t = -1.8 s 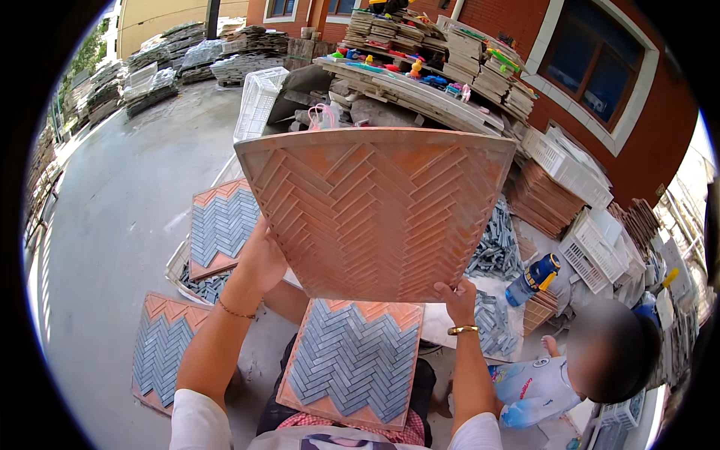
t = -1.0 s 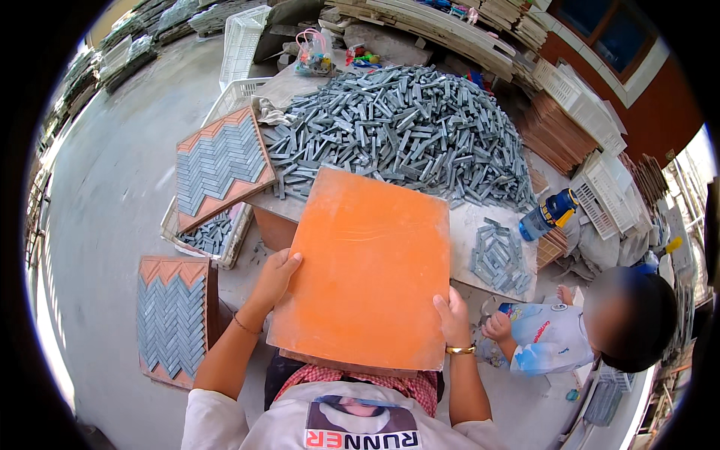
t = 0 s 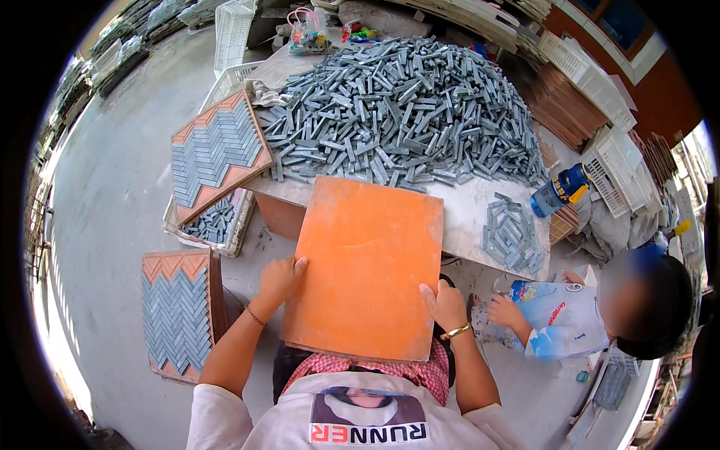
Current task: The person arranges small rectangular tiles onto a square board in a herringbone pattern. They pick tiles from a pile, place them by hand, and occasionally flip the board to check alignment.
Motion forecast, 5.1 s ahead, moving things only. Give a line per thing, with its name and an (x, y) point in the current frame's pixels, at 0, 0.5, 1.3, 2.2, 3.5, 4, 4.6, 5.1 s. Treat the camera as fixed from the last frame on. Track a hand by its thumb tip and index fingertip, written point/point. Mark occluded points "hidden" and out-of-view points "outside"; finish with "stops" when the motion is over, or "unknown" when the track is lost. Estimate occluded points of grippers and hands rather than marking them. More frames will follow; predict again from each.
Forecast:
orange herringbone mold board: (364, 268) (369, 271) (402, 163) (402, 107) (369, 283) stops
left hand: (305, 260)/(292, 268) (305, 270)/(292, 275) (253, 128)/(294, 155) (330, 62)/(322, 79) (295, 307)/(291, 312) (299, 292)/(288, 296) (303, 276)/(304, 254) (312, 362)/(287, 315)
right hand: (421, 287)/(439, 294) (422, 294)/(442, 299) (546, 193)/(502, 202) (511, 99)/(491, 125) (430, 325)/(437, 324) (423, 314)/(438, 317) (420, 302)/(437, 280) (398, 372)/(438, 326)

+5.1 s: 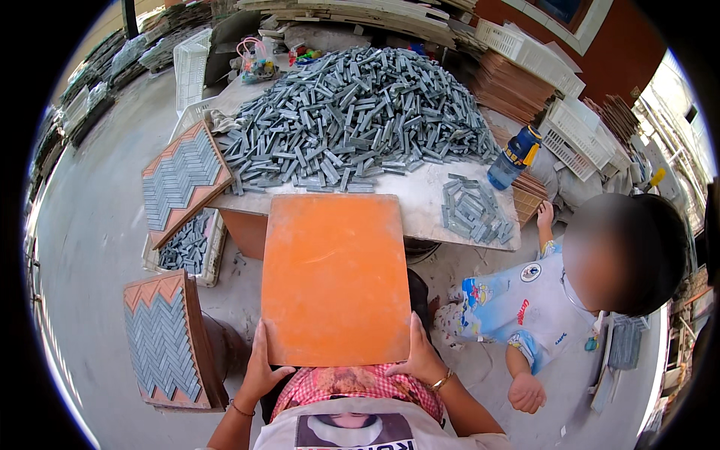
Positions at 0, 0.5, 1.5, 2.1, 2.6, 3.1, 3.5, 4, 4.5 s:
left hand: (294, 369)/(261, 323) (279, 350)/(254, 307) (299, 222)/(295, 202) (283, 264)/(271, 232) (282, 245)/(273, 216) (296, 208)/(291, 189) (292, 216)/(285, 196) (291, 221)/(284, 201) (289, 233)/(281, 207)
right hand: (384, 367)/(415, 313) (391, 347)/(413, 302) (365, 225)/(378, 205) (384, 249)/(397, 224) (379, 231)/(391, 214) (384, 220)/(388, 200) (378, 214)/(384, 197) (378, 213)/(382, 199) (394, 222)/(396, 204)

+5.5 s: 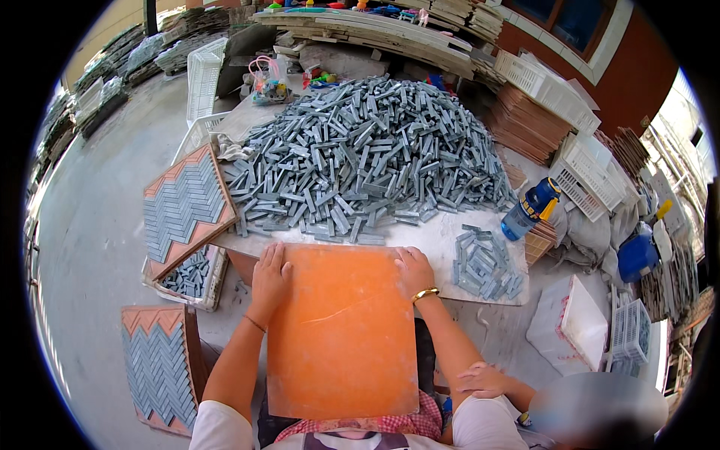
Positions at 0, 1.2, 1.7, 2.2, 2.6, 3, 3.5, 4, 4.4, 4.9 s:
orange herringbone mold board: (342, 330) (372, 293) (402, 274) (337, 327) (338, 325) (336, 327) (338, 320) hidden hidden hidden
orange herringbone mold board: hidden hidden (400, 289) hidden hidden hidden hidden (356, 326) (346, 328) (344, 324)
left hand: (288, 267)/(279, 245) (287, 270)/(306, 264) (294, 235)/(310, 239) (279, 321)/(294, 308) (273, 320)/(267, 296) (271, 318)/(273, 305) (284, 301)/(289, 297) (268, 306)/(282, 291) (283, 310)/(293, 299) (269, 369)/(262, 341)
right hand: (394, 265)/(398, 251) (451, 286)/(427, 291) (451, 270)/(428, 279) (411, 335)/(396, 328) (393, 324)/(407, 308) (380, 327)/(391, 318) (382, 325)/(374, 315) (427, 299)/(419, 282) (409, 306)/(399, 294) (413, 370)/(415, 354)

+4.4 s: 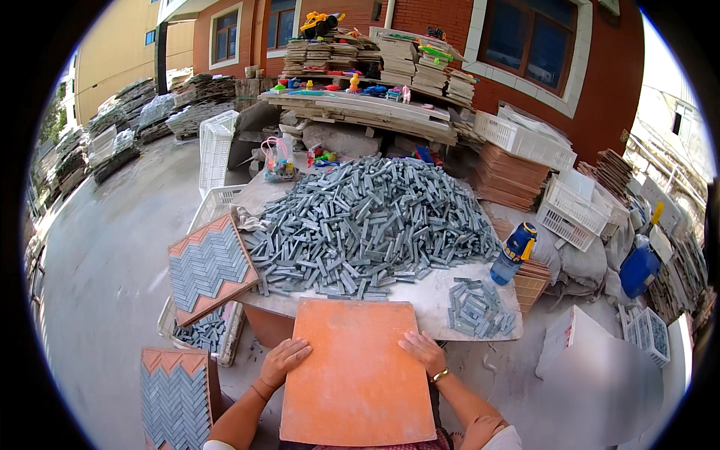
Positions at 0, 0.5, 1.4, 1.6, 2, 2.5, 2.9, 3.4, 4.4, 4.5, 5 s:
orange herringbone mold board: (357, 371) (353, 364) (362, 266) (369, 229) (363, 235) (362, 242) stops
left hand: (300, 356)/(310, 346) (287, 408)/(281, 383) (277, 258)/(247, 217) (307, 253)/(300, 237) (312, 270)/(312, 260) (267, 325)/(262, 307) (248, 419)/(247, 412) (280, 422)/(284, 416) (268, 421)/(274, 417) stops
right hand: (411, 350)/(401, 339) (419, 405)/(420, 389) (447, 274)/(447, 267) (420, 260)/(431, 254) (403, 280)/(418, 285) (410, 282)/(421, 279) (413, 331)/(414, 326) (383, 352)/(382, 347) (424, 348)/(427, 344) (421, 347)/(422, 344) (434, 355)/(425, 356)

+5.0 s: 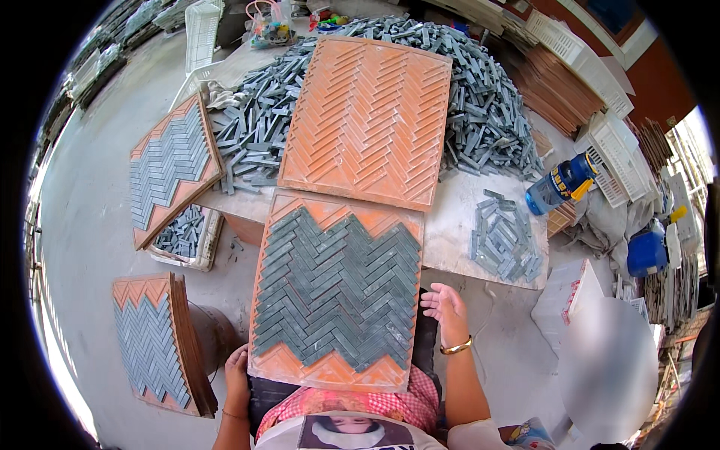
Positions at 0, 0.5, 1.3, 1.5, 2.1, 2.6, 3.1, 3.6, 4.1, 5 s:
orange herringbone mold board: (368, 121) (368, 121) (368, 121) (368, 121) (368, 121) (368, 121) (368, 121) (373, 120) (381, 108) (333, 298)
left hand: (245, 352)/(252, 344) (252, 351)/(257, 344) (210, 350)/(175, 343) (210, 353)/(175, 343) (211, 343)/(182, 324) (301, 306)/(285, 261) (318, 303)/(309, 259) (324, 302)/(314, 257) (329, 302)/(318, 258) (209, 272)/(248, 285)
right hand: (445, 290)/(433, 286) (455, 278)/(456, 267) (453, 281)/(456, 275) (445, 282)/(449, 275) (443, 303)/(445, 294) (397, 318)/(422, 276) (423, 257)/(439, 230) (439, 123)/(437, 133) (459, 123)/(450, 134) (437, 272)/(441, 256)

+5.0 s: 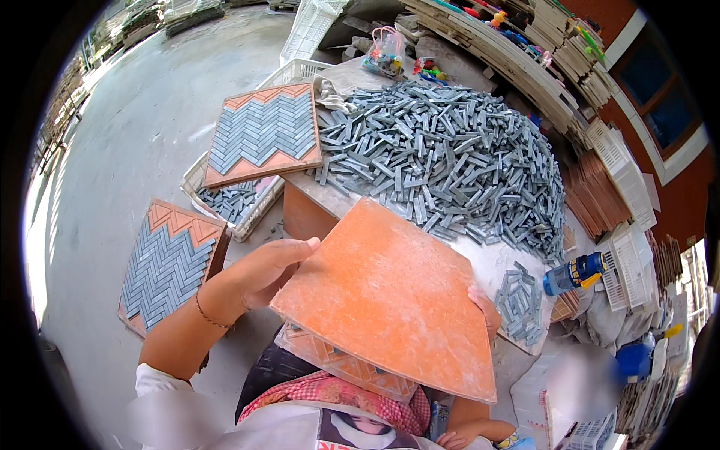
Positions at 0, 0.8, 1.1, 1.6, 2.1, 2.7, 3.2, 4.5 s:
orange herringbone mold board: (391, 298) (371, 301) (368, 286) (466, 348) (503, 346) (457, 346) (438, 324) (383, 305)
left hand: (313, 235)/(332, 261) (303, 284)/(288, 291) (304, 268)/(299, 281) (444, 394)/(438, 384) (448, 427)/(441, 405) (373, 258)/(376, 224) (366, 351)/(365, 356) (307, 290)/(297, 301)
right hand: (466, 308)/(473, 296) (429, 361)/(436, 345) (442, 397)/(444, 385) (463, 398)/(456, 384) (478, 374)/(459, 370) (482, 375)/(469, 363) (471, 367)/(462, 358) (431, 339)/(437, 350)

